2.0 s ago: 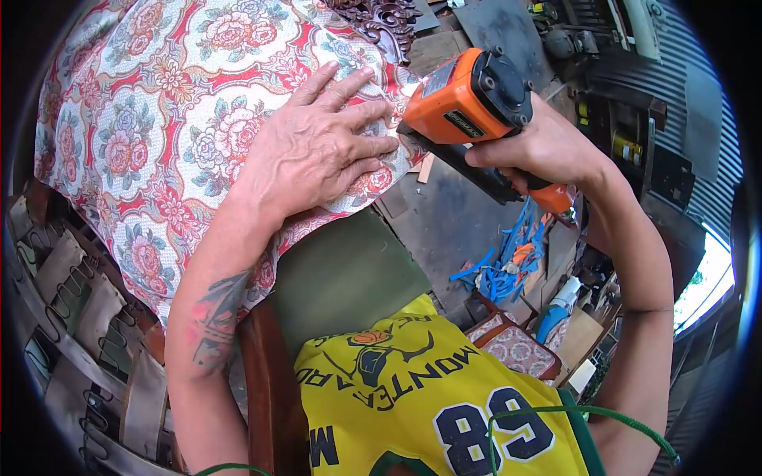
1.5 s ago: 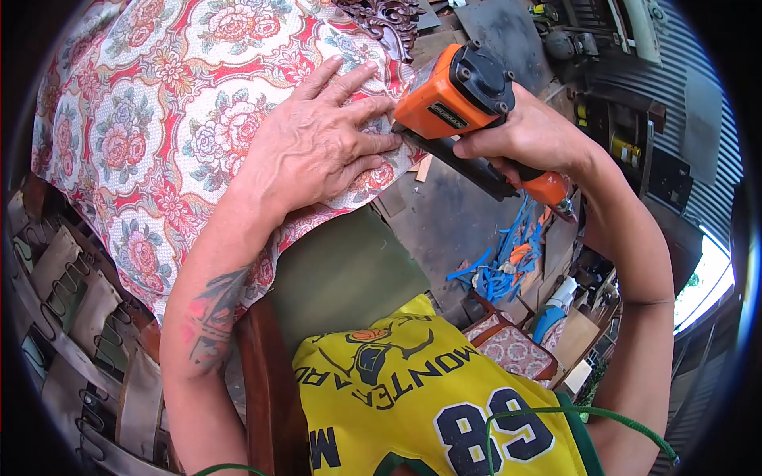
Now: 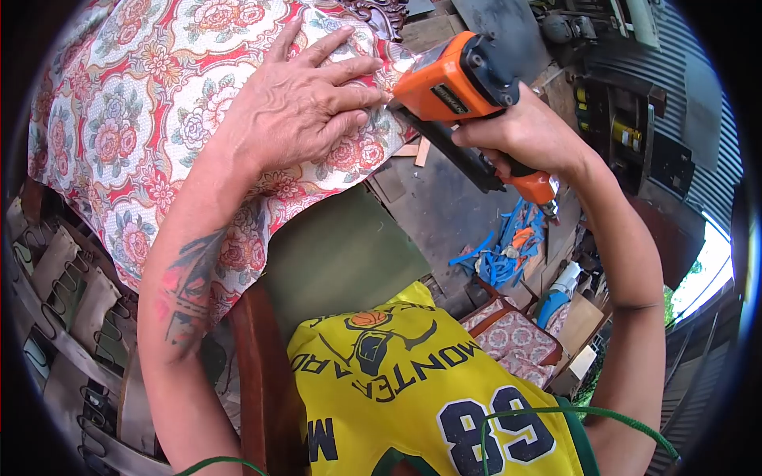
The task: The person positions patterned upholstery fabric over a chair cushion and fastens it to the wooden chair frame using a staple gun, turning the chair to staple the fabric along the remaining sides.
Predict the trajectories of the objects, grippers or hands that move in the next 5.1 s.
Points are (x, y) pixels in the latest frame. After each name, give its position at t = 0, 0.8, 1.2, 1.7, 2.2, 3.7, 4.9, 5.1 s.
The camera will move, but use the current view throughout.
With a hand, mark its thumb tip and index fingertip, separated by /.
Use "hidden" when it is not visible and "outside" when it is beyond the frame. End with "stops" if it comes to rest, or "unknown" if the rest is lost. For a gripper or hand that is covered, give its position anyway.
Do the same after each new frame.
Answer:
orange pneumatic staple gun: (464, 101) (445, 119) (439, 120) (455, 127) (431, 145) (442, 153) (402, 150) (402, 149)
red and white floral upholstery fabric: (205, 114) (197, 122) (197, 122) (195, 127) (194, 131) (197, 142) (194, 152) (193, 153)
left hand: (362, 111)/(375, 90) (357, 109)/(377, 95) (360, 113)/(382, 93) (358, 120)/(384, 94) (353, 118)/(385, 91) (330, 141)/(364, 112) (333, 132)/(368, 92) (333, 134)/(371, 94)
right hand: (456, 144)/(450, 128) (431, 157)/(429, 147) (428, 156)/(425, 141) (443, 159)/(443, 151) (418, 184)/(413, 168) (427, 185)/(436, 180) (387, 186)/(384, 169) (389, 189)/(389, 174)

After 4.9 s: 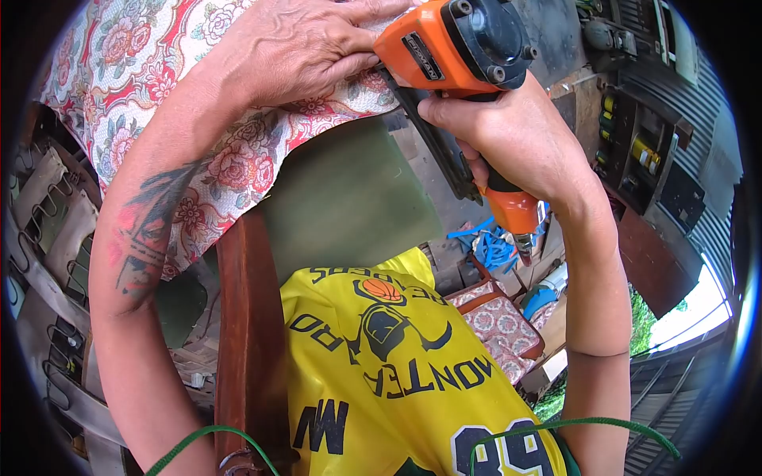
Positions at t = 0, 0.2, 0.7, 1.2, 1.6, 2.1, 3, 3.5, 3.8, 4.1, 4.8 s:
orange pneumatic staple gun: (462, 81) (463, 80) (466, 81) (458, 100) (438, 99) (432, 99) (487, 167) (513, 189) (514, 195) (522, 195) (495, 125)
red and white floral upholstery fabric: (212, 50) (211, 51) (207, 55) (206, 67) (205, 76) (205, 78) (232, 24) (248, 9) (251, 6) (242, 5) (211, 48)
left hand: (382, 51)/(425, 23) (381, 53)/(429, 25) (356, 69)/(401, 41) unknown
right hand: (440, 115)/(435, 99) (443, 118)/(440, 105) (446, 118)/(445, 109) (434, 141)/(439, 135) (412, 139)/(410, 113) (405, 128)/(401, 98) (465, 203)/(463, 186) (488, 211)/(486, 187) (486, 221)/(483, 196) (489, 216)/(496, 183) (452, 163)/(458, 155)

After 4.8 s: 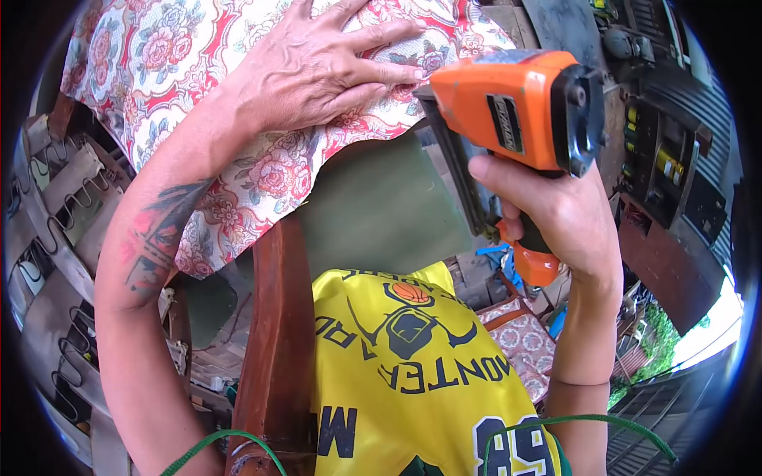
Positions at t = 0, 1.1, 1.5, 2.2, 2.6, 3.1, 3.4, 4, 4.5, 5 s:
orange pneumatic staple gun: (512, 136) (456, 110) (448, 103) (451, 103) (452, 100) (458, 98) (483, 127) (427, 121) (417, 116) (411, 109)
red and white floral upholstery fabric: (252, 62) (239, 90) (242, 89) (244, 89) (243, 86) (240, 82) (240, 87) (238, 98) stops
left hand: (386, 91)/(420, 70) (377, 83)/(429, 62) (370, 78)/(427, 53) (371, 82)/(425, 62) (374, 80)/(419, 61) (361, 96)/(396, 69) (357, 101)/(397, 78) (354, 91)/(394, 65) (351, 87)/(394, 60) (348, 85)/(394, 59)
right hand: (474, 172)/(480, 164) (428, 141)/(439, 138) (410, 131)/(426, 124) (415, 131)/(430, 131) (420, 132)/(435, 130) (438, 131)/(455, 147) (449, 163)/(451, 147) (400, 162)/(410, 156) (378, 145)/(394, 144) (375, 140)/(392, 136)

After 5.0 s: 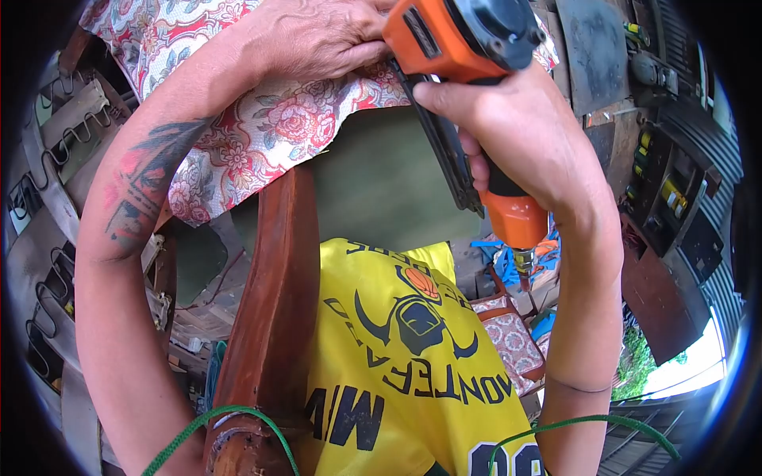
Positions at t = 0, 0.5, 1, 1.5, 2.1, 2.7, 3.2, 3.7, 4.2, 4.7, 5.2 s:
orange pneumatic staple gun: (467, 71) (469, 67) (463, 66) (574, 210) (535, 223) (570, 179) (583, 127) (587, 156) (586, 166) (585, 170) (544, 112)
red and white floral upholstery fabric: (272, 36) (276, 28) (286, 13) outside outside outside outside outside outside outside outside
left hand: (394, 41)/(444, 26) (388, 37)/(441, 23) (390, 39)/(444, 26) (410, 94)/(397, 56) (372, 32)/(353, 33) (387, 99)/(390, 90) (388, 110)/(391, 94) (389, 106)/(397, 83) (363, 55)/(349, 45) (374, 107)/(383, 92) (379, 119)/(404, 92)
right hand: (426, 93)/(440, 96) (433, 91)/(448, 96) (432, 97)/(454, 115) (538, 220)/(548, 198) (507, 234)/(511, 217) (530, 202)/(538, 173) (532, 160)/(536, 125) (533, 177)/(539, 142) (531, 197)/(550, 152) (533, 197)/(542, 163) (516, 143)/(512, 142)

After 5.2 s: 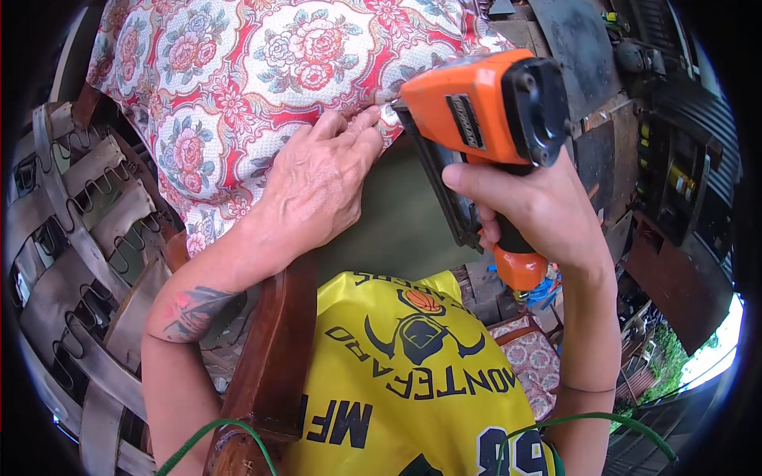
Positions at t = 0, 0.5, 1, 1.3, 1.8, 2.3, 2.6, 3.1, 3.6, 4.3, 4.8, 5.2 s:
orange pneumatic staple gun: (483, 136) (426, 115) (410, 104) (430, 111) (437, 103) (440, 107) (561, 185) (567, 236) (605, 253) (646, 286) (650, 291) (672, 242)
red and white floral upholstery fabric: (274, 62) (265, 78) (266, 74) (266, 73) (262, 73) (268, 66) (269, 60) (307, 27) stops
left hand: (355, 166)/(371, 139) (341, 180)/(367, 145) (342, 179)/(358, 150) (343, 177)/(365, 145) (340, 178)/(374, 136) (345, 175)/(370, 139) (352, 170)/(357, 150) (255, 116)/(248, 119) (247, 266)/(246, 256) (316, 219)/(284, 225) (321, 220)/(291, 228) (324, 226)/(296, 235)
right hand: (457, 171)/(461, 170) (404, 153)/(407, 159) (386, 142)/(395, 148) (398, 141)/(404, 146) (400, 130)/(413, 149) (405, 140)/(416, 147) (536, 211)/(538, 218) (547, 252)/(551, 240) (590, 263)/(594, 257) (649, 295)/(646, 272) (652, 302)/(648, 275) (682, 251)/(669, 220)

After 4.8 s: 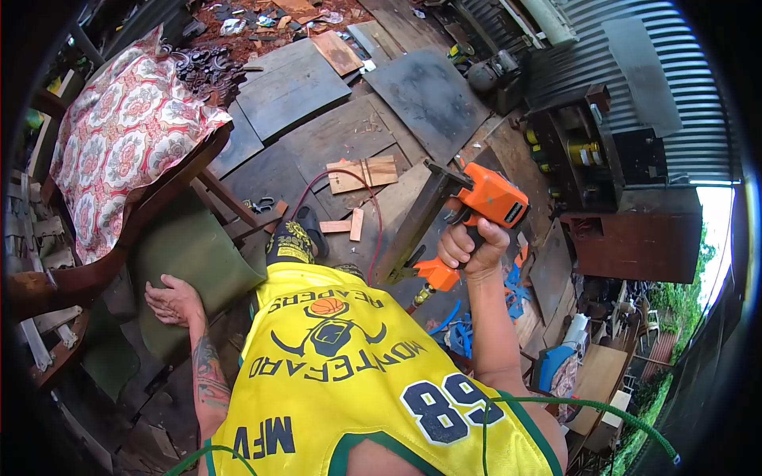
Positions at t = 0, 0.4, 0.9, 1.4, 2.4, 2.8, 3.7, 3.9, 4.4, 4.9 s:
orange pneumatic staple gun: (469, 212) (438, 136) (445, 65) (376, 46) (328, 4) outside outside outside (120, 3) (58, 162)
red and white floral upholstery fabric: (124, 138) (124, 138) (124, 138) (124, 138) (123, 119) (110, 136) (101, 160) (96, 163) (87, 175) (96, 178)
left hand: (162, 276)/(146, 283) (162, 279)/(146, 285) (163, 280)/(146, 287) (150, 252)/(145, 251) (149, 182)/(134, 198) (153, 174)/(122, 181) (135, 211)/(136, 231) (131, 215)/(134, 225) (126, 226)/(125, 240) (107, 175)/(103, 214)
right hand: (489, 223)/(447, 196) (460, 133)/(413, 123) (456, 56)/(423, 57) (369, 45)/(360, 50) (322, 14)/(321, 17) outside/(288, 3) outside outside outside (66, 133)/(58, 153)

